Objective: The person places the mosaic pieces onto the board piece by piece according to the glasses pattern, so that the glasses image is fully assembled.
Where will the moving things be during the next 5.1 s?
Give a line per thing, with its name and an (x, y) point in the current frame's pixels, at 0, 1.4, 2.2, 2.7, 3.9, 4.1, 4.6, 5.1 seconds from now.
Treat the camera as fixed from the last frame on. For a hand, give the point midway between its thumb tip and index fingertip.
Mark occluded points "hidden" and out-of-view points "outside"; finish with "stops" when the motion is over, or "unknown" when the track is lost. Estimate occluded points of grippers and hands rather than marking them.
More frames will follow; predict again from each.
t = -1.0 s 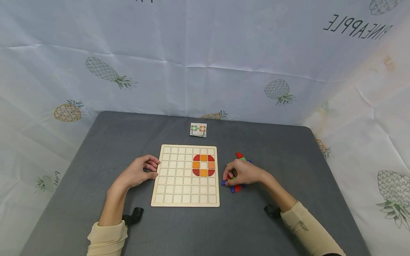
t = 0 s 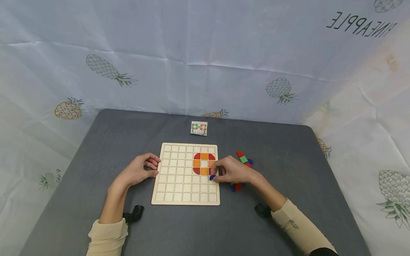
blue semicircle tile: (233, 188) (233, 188) (233, 189) (233, 190) (222, 186) (219, 186) (212, 188) (212, 188)
right hand: (212, 180) (218, 180) (235, 192) (234, 194) (223, 189) (220, 189) (212, 189) (212, 190)

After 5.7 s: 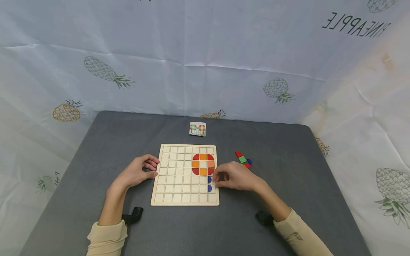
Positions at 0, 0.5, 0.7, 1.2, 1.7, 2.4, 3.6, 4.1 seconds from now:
blue semicircle tile: (250, 161) (250, 162) (250, 162) (250, 162) (254, 163) (253, 164) (217, 178) (205, 195)
right hand: (215, 186) (239, 167) (247, 162) (251, 165) (256, 165) (256, 167) (219, 182) (206, 198)

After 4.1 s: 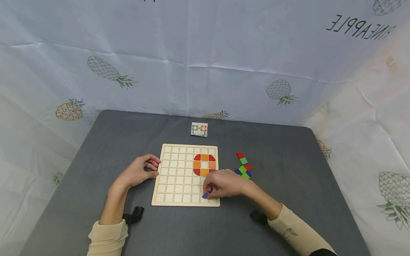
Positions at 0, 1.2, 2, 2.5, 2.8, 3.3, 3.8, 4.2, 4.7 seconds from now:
pale green square tile: (243, 161) hidden (243, 160) (244, 160) (244, 160) (232, 156) (204, 162) (191, 163) (189, 164)
right hand: (207, 199) (226, 173) (245, 162) (247, 162) (247, 162) (234, 159) (205, 164) (192, 166) (190, 166)

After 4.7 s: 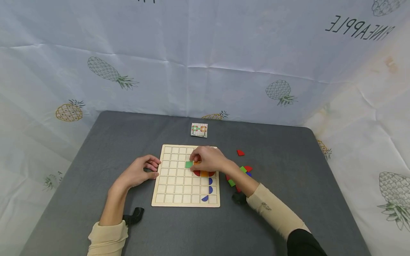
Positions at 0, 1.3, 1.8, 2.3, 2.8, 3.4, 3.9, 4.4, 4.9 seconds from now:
bright green square tile: (231, 183) (232, 182) (232, 182) (231, 181) (229, 180) (230, 179) (227, 173) (206, 165) (185, 164)
right hand: (190, 167) (234, 184) (234, 184) (234, 182) (232, 182) (233, 182) (231, 177) (209, 168) (188, 167)

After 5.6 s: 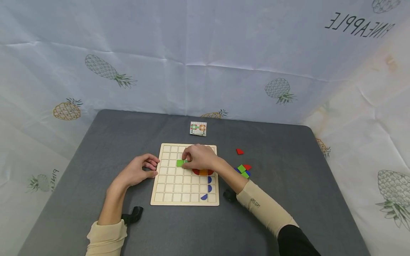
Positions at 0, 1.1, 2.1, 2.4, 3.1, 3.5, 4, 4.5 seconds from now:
red quarter-circle tile: (240, 151) (239, 151) (236, 149) (222, 147) (186, 154) (181, 155) stops
right hand: (182, 165) (236, 152) (236, 152) (222, 151) (185, 157) (179, 157) (184, 157) (210, 158)

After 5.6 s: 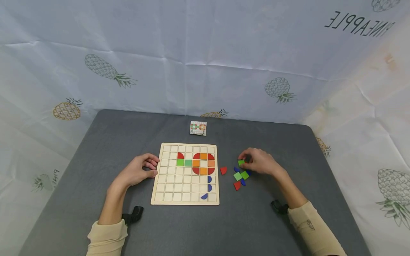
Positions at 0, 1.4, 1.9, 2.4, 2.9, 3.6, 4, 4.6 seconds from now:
bright green square tile: (242, 163) (212, 152) (186, 152) (174, 154) stops
right hand: (241, 166) (212, 156) (185, 156) (172, 157) (171, 157) (209, 157) (221, 171) (223, 174)

